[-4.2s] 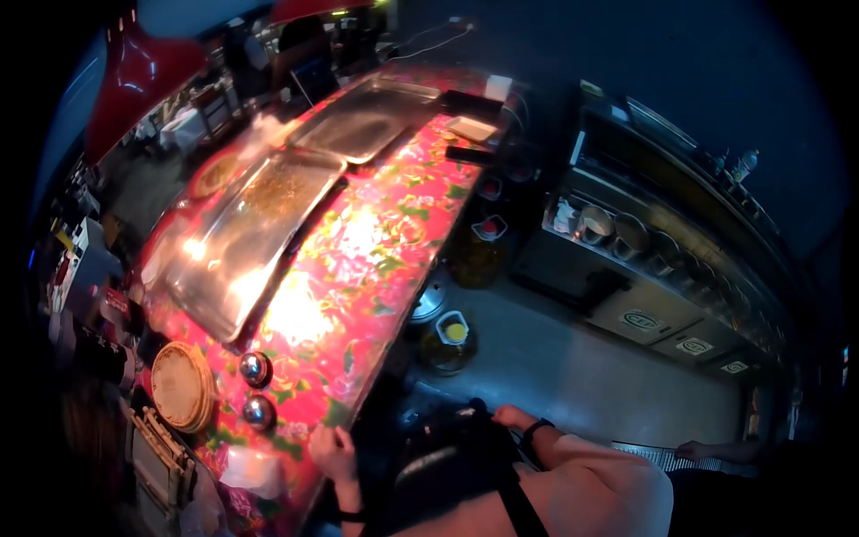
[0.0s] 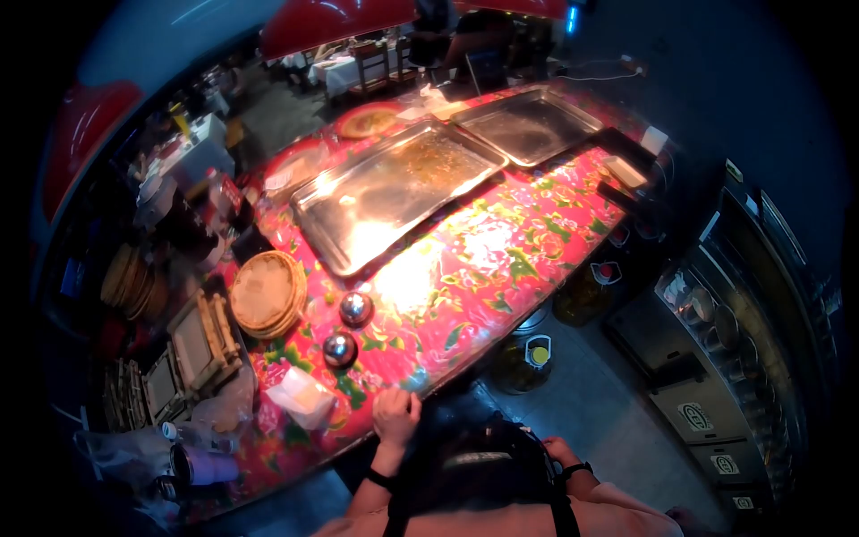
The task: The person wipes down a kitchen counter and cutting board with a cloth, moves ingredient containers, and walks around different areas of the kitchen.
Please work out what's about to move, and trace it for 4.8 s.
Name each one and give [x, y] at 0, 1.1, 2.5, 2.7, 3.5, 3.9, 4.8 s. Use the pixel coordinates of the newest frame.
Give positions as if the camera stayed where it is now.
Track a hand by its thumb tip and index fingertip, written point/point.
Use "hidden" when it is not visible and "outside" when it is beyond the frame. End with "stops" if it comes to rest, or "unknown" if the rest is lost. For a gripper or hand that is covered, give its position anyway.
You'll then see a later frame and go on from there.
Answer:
right hand: [539, 446]/[540, 443] [558, 467]/[559, 465] [619, 518]/[617, 520] [633, 521]/[633, 518] outside outside unknown

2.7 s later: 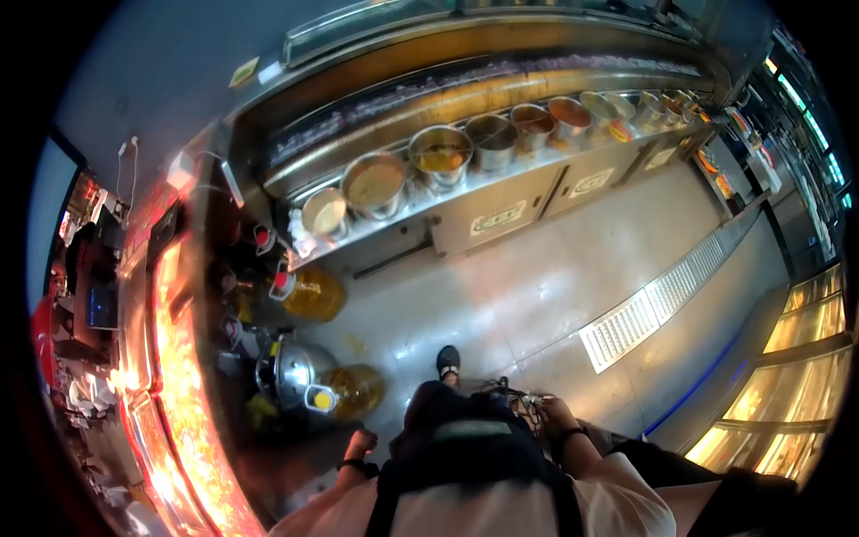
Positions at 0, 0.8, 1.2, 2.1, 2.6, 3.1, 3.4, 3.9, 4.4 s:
left hand: [375, 442]/[375, 442] [519, 253]/[518, 257] [578, 219]/[576, 222] [698, 176]/[695, 175] [709, 180]/[706, 179] [756, 193]/[754, 192] [763, 200]/[763, 198] [774, 204]/[773, 204] [778, 194]/[778, 194]
right hand: [537, 405]/[534, 401] [624, 351]/[623, 353] [678, 286]/[675, 289] [728, 263]/[725, 267] [758, 246]/[756, 248] [767, 262]/[765, 266] [789, 255]/[787, 258] [793, 250]/[792, 252] [800, 242]/[799, 244]

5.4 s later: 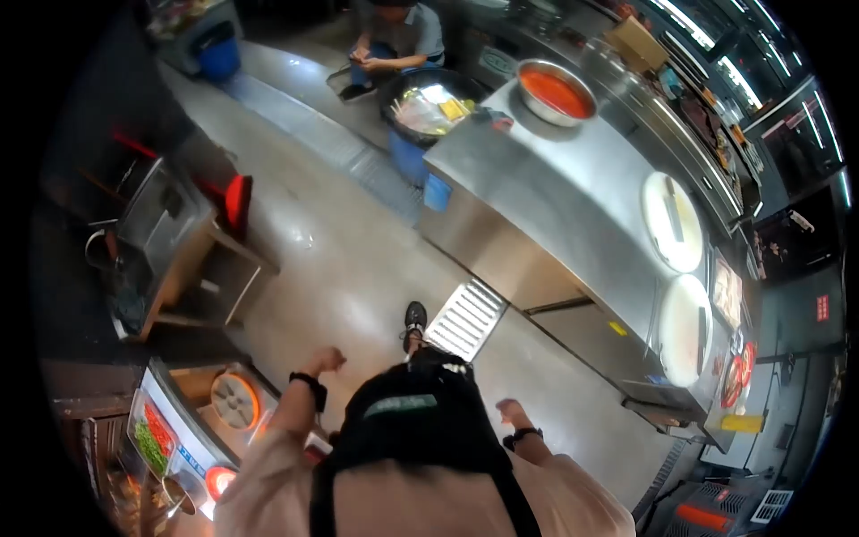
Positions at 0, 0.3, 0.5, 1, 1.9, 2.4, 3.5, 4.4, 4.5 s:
left hand: [343, 352]/[340, 355] [362, 163]/[364, 152] [326, 162]/[326, 158] [261, 227]/[261, 232] [250, 107]/[249, 110] [215, 71]/[213, 74] [215, 45]/[215, 46] [231, 10]/[231, 11] [234, 8]/[234, 9]
right hand: [499, 419]/[496, 408] [473, 283]/[475, 285] [442, 221]/[444, 226] [384, 145]/[381, 155] [304, 44]/[306, 47] [288, 36]/[286, 37] [258, 16]/[259, 19] outside outside

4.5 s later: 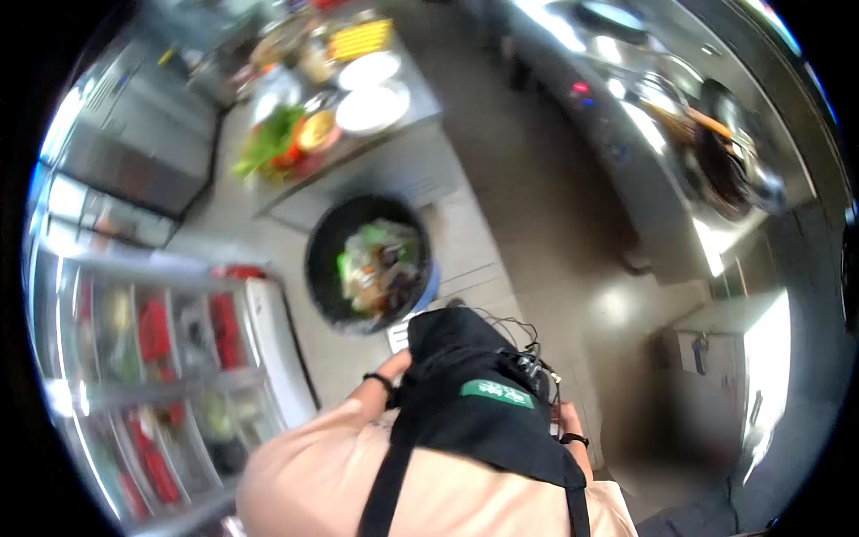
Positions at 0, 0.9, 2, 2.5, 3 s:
left hand: [420, 366]/[419, 372] [487, 233]/[481, 234] [555, 472]/[553, 469] outside outside
right hand: [553, 402]/[549, 405] [455, 399]/[453, 397] [406, 514]/[405, 510] outside outside

